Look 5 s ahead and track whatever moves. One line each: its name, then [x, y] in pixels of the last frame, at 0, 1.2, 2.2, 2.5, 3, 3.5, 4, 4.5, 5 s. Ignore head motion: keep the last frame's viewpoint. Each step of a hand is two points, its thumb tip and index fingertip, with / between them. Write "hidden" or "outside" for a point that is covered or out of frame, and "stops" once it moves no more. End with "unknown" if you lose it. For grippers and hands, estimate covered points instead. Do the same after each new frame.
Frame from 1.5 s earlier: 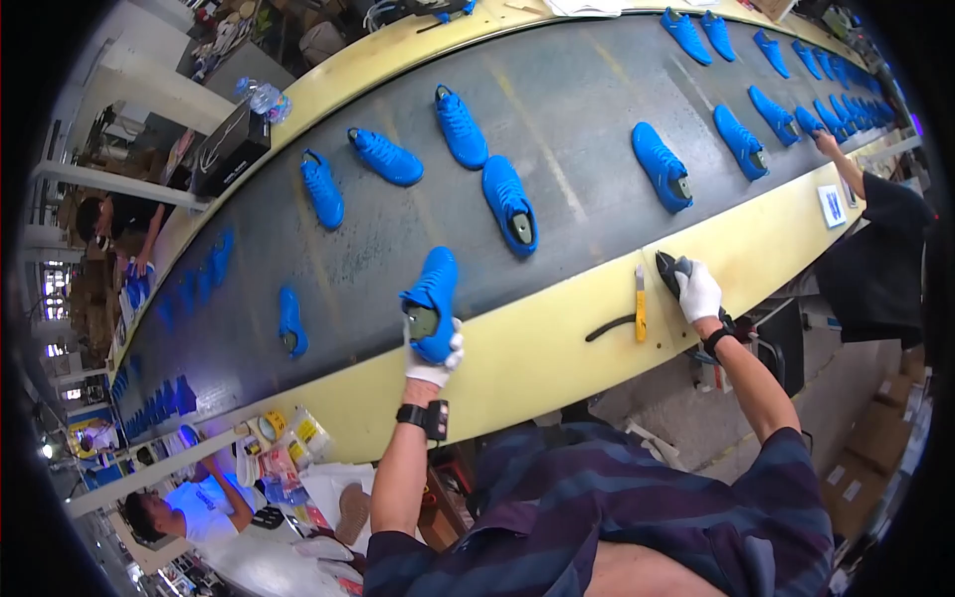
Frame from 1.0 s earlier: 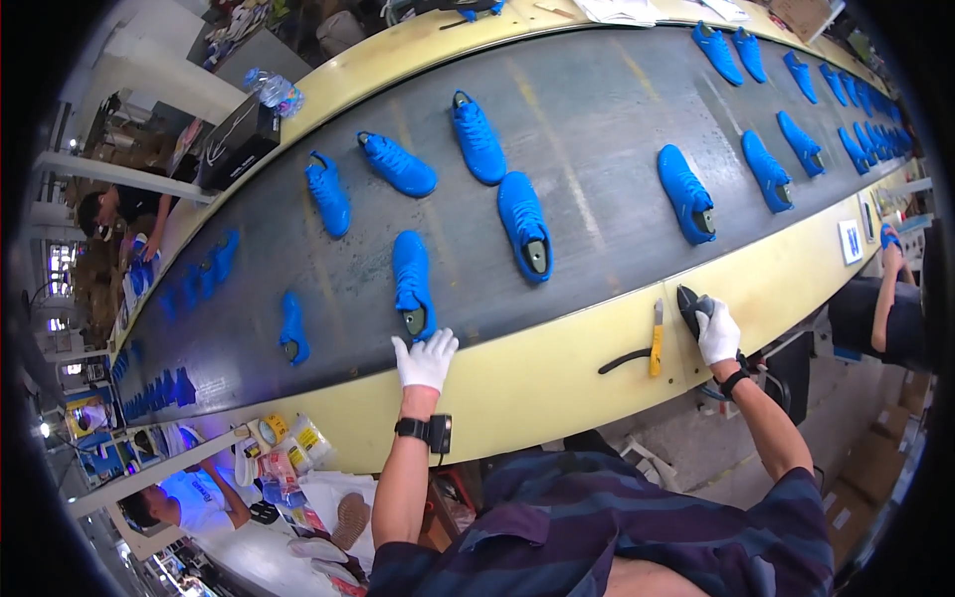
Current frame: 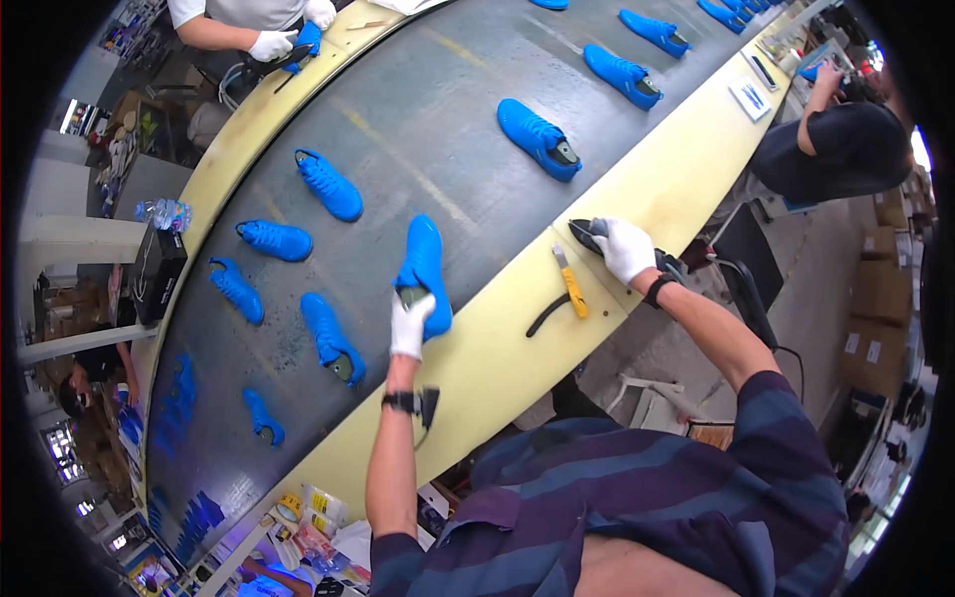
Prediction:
blue sneaker: [424, 275] [494, 333] [490, 342] [489, 337] [492, 331] [493, 327] [497, 317] [501, 318] [494, 340]
left hand: [432, 297]/[416, 277] [491, 371]/[473, 359] [501, 371]/[474, 363] [500, 369]/[470, 359] [502, 369]/[472, 355] [502, 364]/[475, 357] [495, 364]/[480, 355] [497, 364]/[477, 352] [486, 385]/[468, 365]
right hand: [598, 238]/[604, 227] [483, 372]/[484, 364] [497, 371]/[501, 361] [492, 366]/[497, 358] [502, 370]/[494, 366] [500, 372]/[494, 369] [484, 364]/[485, 357] [483, 373]/[486, 362] [532, 375]/[526, 368]

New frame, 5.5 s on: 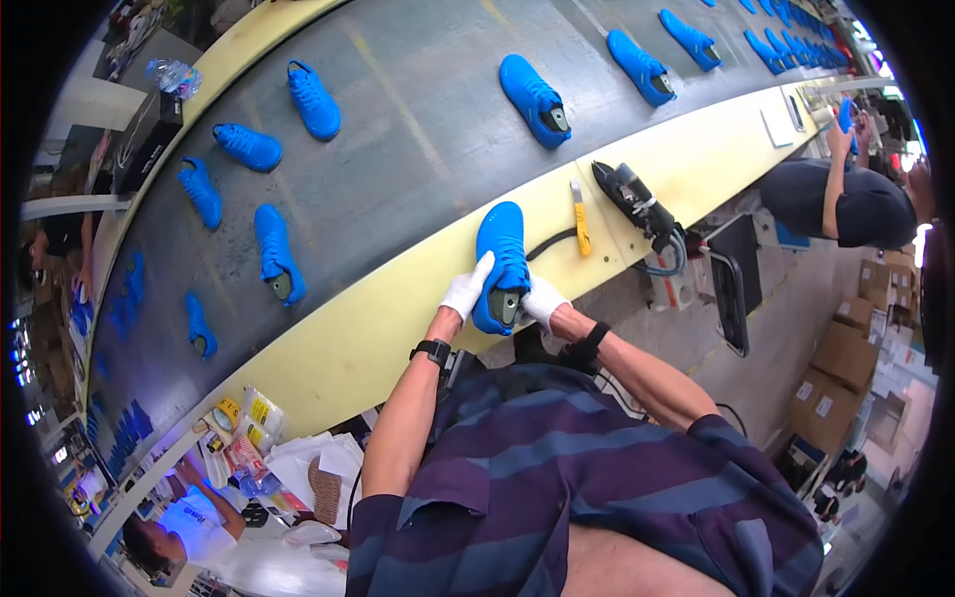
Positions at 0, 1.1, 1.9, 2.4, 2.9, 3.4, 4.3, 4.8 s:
blue sneaker: [501, 266] [496, 288] [485, 283] [528, 261] [536, 270] [509, 277] [523, 230] [528, 246]
small black electric iron: [634, 200] [634, 200] [627, 188] [617, 252] [624, 245] [618, 249] [631, 291] [644, 298]
left hand: [491, 257]/[483, 274] [426, 306]/[493, 303] [451, 276]/[494, 276] [486, 238]/[532, 242] [505, 238]/[546, 259] [473, 261]/[521, 266] [541, 241]/[490, 226] [525, 255]/[527, 264]
right hand: [513, 290]/[503, 287] [545, 331]/[533, 333] [618, 178]/[630, 160] [603, 287]/[621, 262] [602, 275]/[627, 261] [599, 271]/[623, 261] [621, 312]/[627, 281] [633, 317]/[639, 283]

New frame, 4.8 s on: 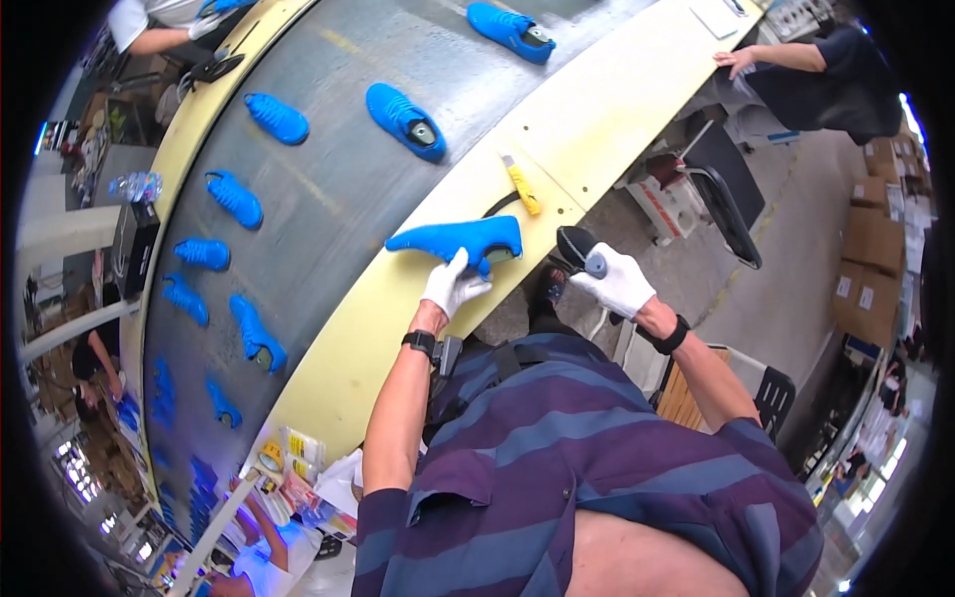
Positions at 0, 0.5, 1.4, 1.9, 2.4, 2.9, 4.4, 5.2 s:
blue sneaker: [460, 242] [477, 246] [511, 248] [517, 246] [511, 246] [514, 248] [467, 248] [461, 246]
small black electric iron: [588, 257] [580, 249] [574, 246] [603, 247] [566, 239] [572, 258] [531, 265] [550, 118]
left hand: [464, 249]/[475, 255] [447, 259]/[447, 229] [487, 270]/[483, 252] [489, 266]/[482, 250] [484, 268]/[481, 251] [485, 269]/[480, 252] [444, 327]/[433, 317] [505, 253]/[474, 251]
right hand: [578, 280]/[579, 242] [567, 274]/[583, 261] [548, 264]/[555, 243] [579, 261]/[595, 260] [542, 254]/[549, 239] [552, 273]/[568, 267] [498, 306]/[512, 290] [538, 117]/[550, 103]

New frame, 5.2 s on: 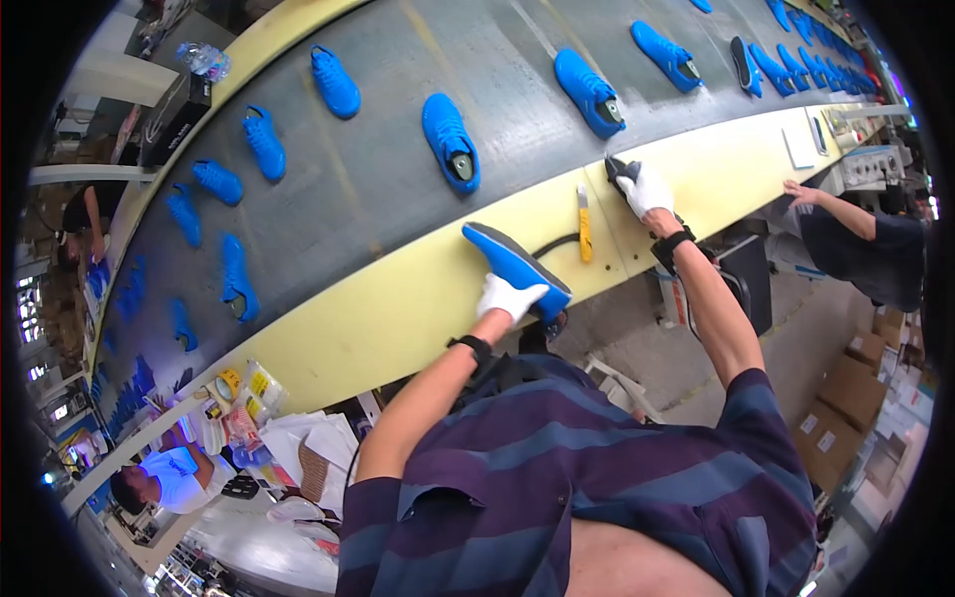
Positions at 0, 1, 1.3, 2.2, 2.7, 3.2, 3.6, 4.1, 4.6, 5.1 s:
blue sneaker: [516, 270] [358, 227] [253, 188] [610, 473] stops
small black electric iron: [631, 185] [664, 210] stops
left hand: [540, 288]/[510, 273] [404, 235]/[397, 250] [348, 213]/[318, 203] [447, 283]/[436, 276] [444, 257]/[436, 251] [468, 249]/[458, 243] [465, 240]/[456, 235] [464, 236]/[453, 232] [462, 236]/[451, 233] [452, 237]/[440, 235]
right hand: [622, 180]/[636, 172] [517, 298]/[514, 293] [535, 302]/[535, 299] outside outside outside outside outside outside outside

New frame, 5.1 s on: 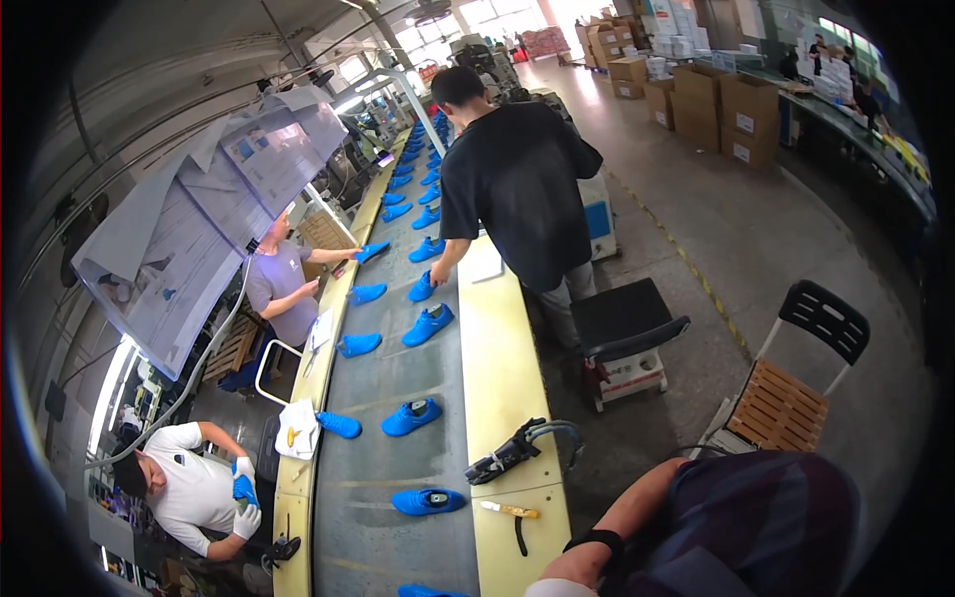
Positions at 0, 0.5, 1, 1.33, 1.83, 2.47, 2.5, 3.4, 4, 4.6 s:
blue sneaker: [430, 593] [430, 593] [430, 593] [430, 593] [430, 593] [430, 593] [430, 593] [430, 593] [430, 593] outside
left hand: [507, 591]/[506, 596] [506, 592]/outside outside outside outside outside outside outside outside outside
right hand: outside outside outside/[511, 593] [579, 576]/[574, 565] [568, 573]/[566, 564] [571, 571]/[569, 559] [571, 571]/[569, 559] [587, 566]/[584, 559] outside outside

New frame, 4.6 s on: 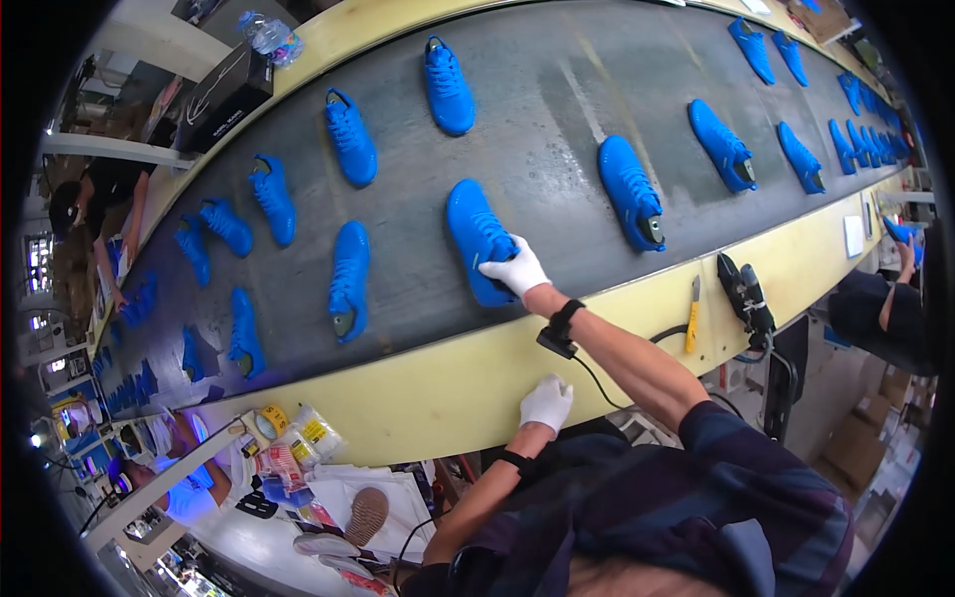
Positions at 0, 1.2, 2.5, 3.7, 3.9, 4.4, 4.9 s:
blue sneaker: [482, 242] [738, 434] [626, 373] [647, 331] [652, 334] [653, 335] [642, 337]
small black electric iron: [745, 298] [745, 298] [745, 298] [745, 298] [745, 298] [745, 298] [716, 295]
left hand: [568, 387]/[557, 388] [677, 381]/[718, 370] [580, 348]/[569, 329] [598, 361]/[583, 338] [598, 362]/[583, 338] [609, 367]/[577, 328] [602, 368]/[573, 338]
right hand: [479, 267]/[497, 241] [725, 481]/[742, 446] [626, 385]/[626, 368] [598, 361]/[600, 355] [600, 361]/[602, 351] [725, 304]/[733, 290] [708, 304]/[712, 290]

